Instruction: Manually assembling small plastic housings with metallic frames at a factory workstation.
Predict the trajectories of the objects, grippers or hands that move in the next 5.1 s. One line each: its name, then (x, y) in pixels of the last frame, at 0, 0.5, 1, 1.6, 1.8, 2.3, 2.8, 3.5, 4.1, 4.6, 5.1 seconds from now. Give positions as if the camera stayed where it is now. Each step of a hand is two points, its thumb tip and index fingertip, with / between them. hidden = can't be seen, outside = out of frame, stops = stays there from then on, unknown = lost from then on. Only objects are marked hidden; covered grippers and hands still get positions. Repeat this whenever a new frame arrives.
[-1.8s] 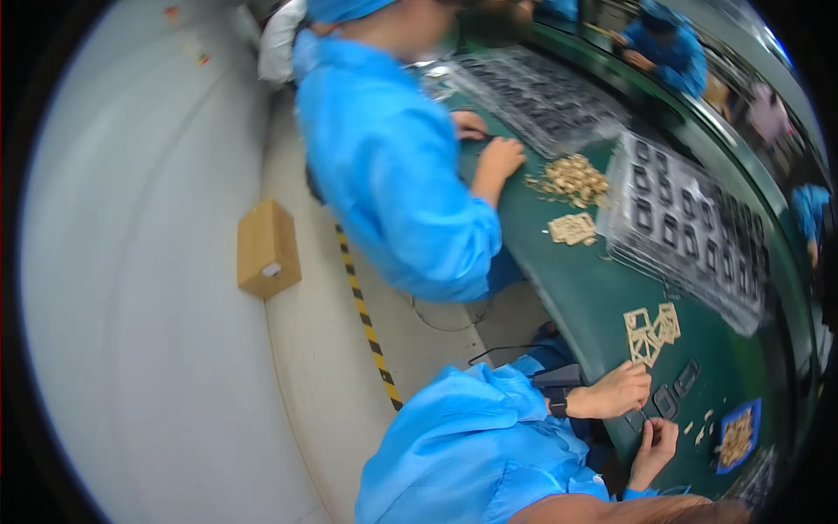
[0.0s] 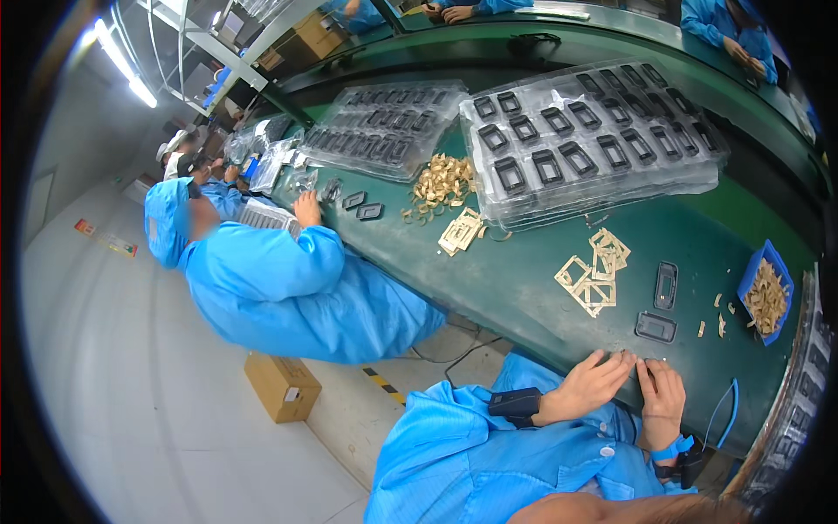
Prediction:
thin black adhesive frame: hidden (623, 365) (638, 364) (623, 366) (622, 368) (620, 326) (630, 335) (624, 340) (605, 351) (606, 371) (632, 329)
left hand: (614, 380)/(633, 355) (587, 377)/(613, 352) (621, 379)/(624, 369) (608, 342)/(617, 353) (618, 355)/(621, 366) (606, 340)/(612, 344) (618, 342)/(622, 348) (616, 350)/(621, 356) (596, 361)/(598, 363) (592, 375)/(589, 382) (608, 326)/(626, 326)
right hand: (646, 387)/(644, 363) (643, 390)/(645, 362) (655, 379)/(655, 360) (629, 366)/(627, 348) (642, 373)/(634, 349) (641, 354)/(642, 335) (631, 361)/(639, 348) (633, 358)/(637, 356) (773, 293)/(779, 279) (626, 362)/(618, 353) (654, 344)/(641, 338)

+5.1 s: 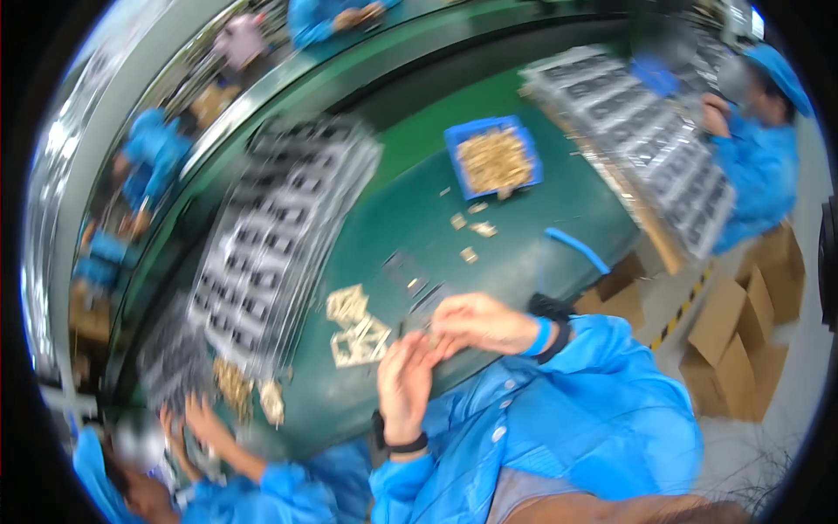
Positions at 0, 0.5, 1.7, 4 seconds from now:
thin black adhesive frame: (416, 333) (433, 327) (452, 335) (489, 367)
tan backing paper strip: hidden hidden (444, 338) (489, 244)
left hand: (399, 352)/(411, 336) (433, 347)/(440, 340) (447, 353)/(456, 354) (461, 376)/(460, 366)
right hand: (440, 322)/(430, 328) (447, 324)/(443, 323) (469, 350)/(466, 342) (494, 231)/(481, 221)

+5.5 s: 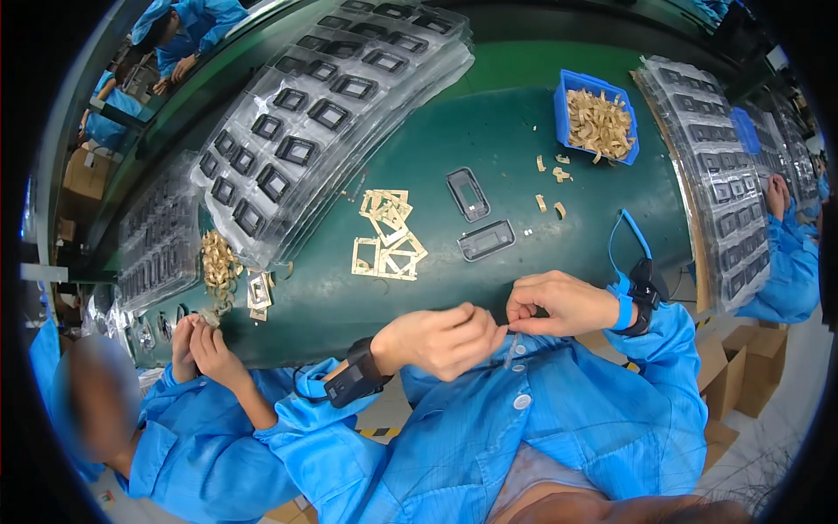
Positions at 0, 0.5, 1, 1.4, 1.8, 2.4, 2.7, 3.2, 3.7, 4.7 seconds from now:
black plastic housing: (486, 240) (488, 245) (481, 288) stops
thin black adhesive frame: (511, 348) (515, 277) (534, 257) (535, 249) (534, 248) (532, 253) (519, 269) (490, 288) stops
left hand: (483, 326)/(499, 319) (482, 273)/(459, 232) (374, 286)/(341, 264) (280, 281)/(264, 265) (361, 282)/(350, 259) (387, 250)/(380, 219) (451, 302)/(433, 267) (477, 316)/(460, 297) (477, 319)/(474, 300) (475, 317)/(479, 296)
right hand: (514, 328)/(518, 320) (535, 267)/(538, 268) (548, 247)/(553, 254) (548, 239)/(552, 246) (549, 241)/(551, 248) (548, 246)/(548, 252) (538, 261)/(539, 268) (506, 281)/(513, 288) stops

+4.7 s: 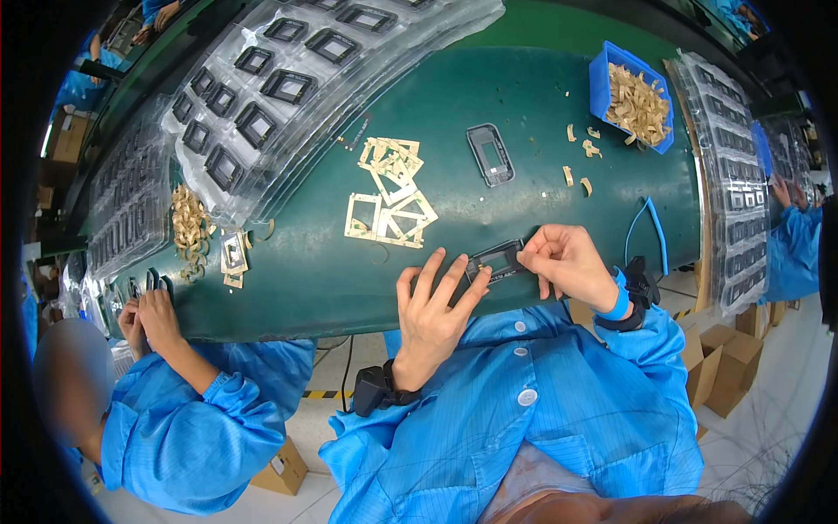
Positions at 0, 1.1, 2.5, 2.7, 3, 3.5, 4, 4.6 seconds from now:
left hand: (480, 292)/(487, 270) (478, 291)/(486, 273) (477, 290)/(494, 275) (462, 290)/(507, 270) (467, 294)/(507, 266) (499, 284)/(507, 249) (495, 281)/(500, 251) (492, 283)/(498, 256)
right hand: (520, 255)/(527, 261) (535, 245)/(541, 242) (516, 276)/(507, 241) stops

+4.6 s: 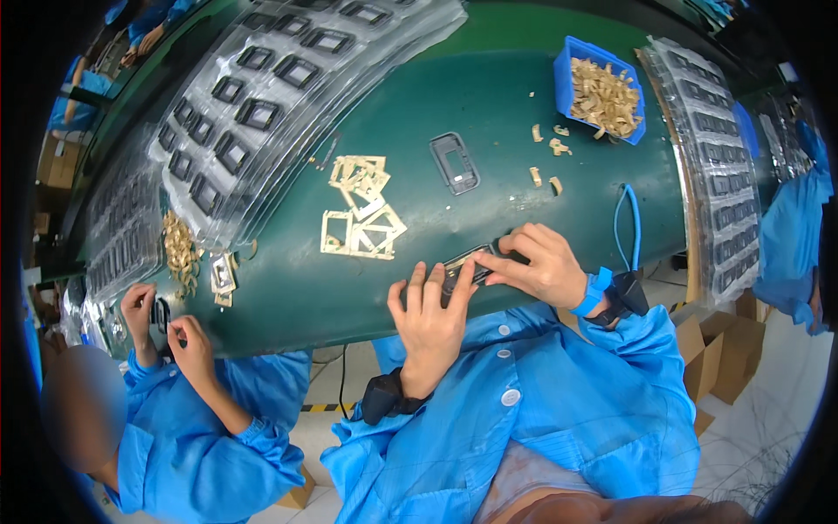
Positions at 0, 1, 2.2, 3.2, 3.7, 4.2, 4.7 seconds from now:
black plastic housing: (469, 269) (440, 268) (456, 266) (470, 273) stops
thin black adhesive frame: (470, 267) (443, 266) (457, 265) (472, 272) stops
left hand: (469, 288)/(471, 261) (439, 287)/(426, 265) (462, 278)/(447, 263) (468, 294)/(463, 269) (471, 293)/(459, 269) stops
right hand: (492, 283)/(478, 252) (470, 277)/(460, 250) (484, 271)/(485, 259) (506, 272)/(477, 263) (512, 265)/(473, 260) (478, 266)/(465, 260) (466, 266)/(451, 262)

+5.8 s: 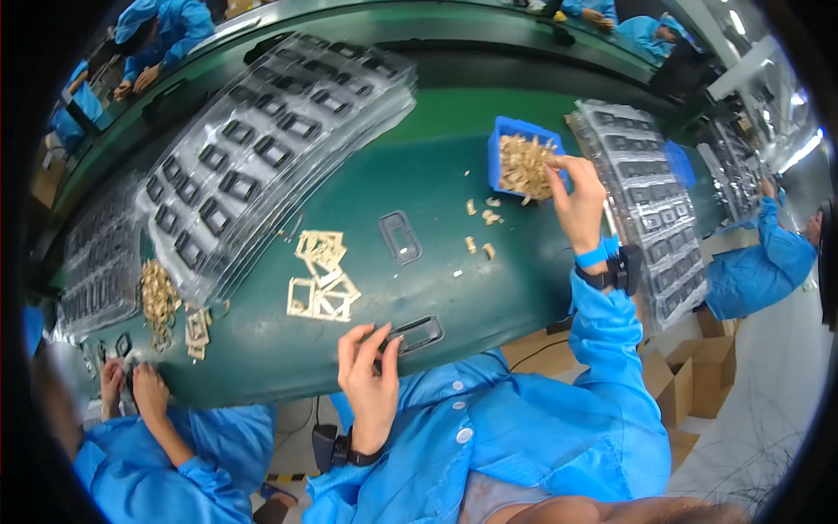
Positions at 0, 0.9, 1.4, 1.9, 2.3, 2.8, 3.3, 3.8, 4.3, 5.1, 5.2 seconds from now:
left hand: (393, 344)/(385, 328) (411, 324)/(405, 318) (407, 322)/(402, 319) (402, 335)/(400, 327) (406, 337)/(401, 327) (425, 342)/(409, 321) (422, 342)/(412, 323) (417, 343)/(413, 323) (416, 345)/(416, 322) (420, 361)/(408, 324) (420, 361)/(407, 323)
right hand: (554, 169)/(552, 161) (425, 320)/(428, 313) (429, 317)/(431, 311) (431, 317)/(435, 309) (430, 317)/(435, 309) (442, 343)/(431, 315) (437, 341)/(428, 318) (443, 336)/(430, 315) (435, 340)/(427, 318) (431, 340)/(426, 333) (431, 341)/(425, 334)

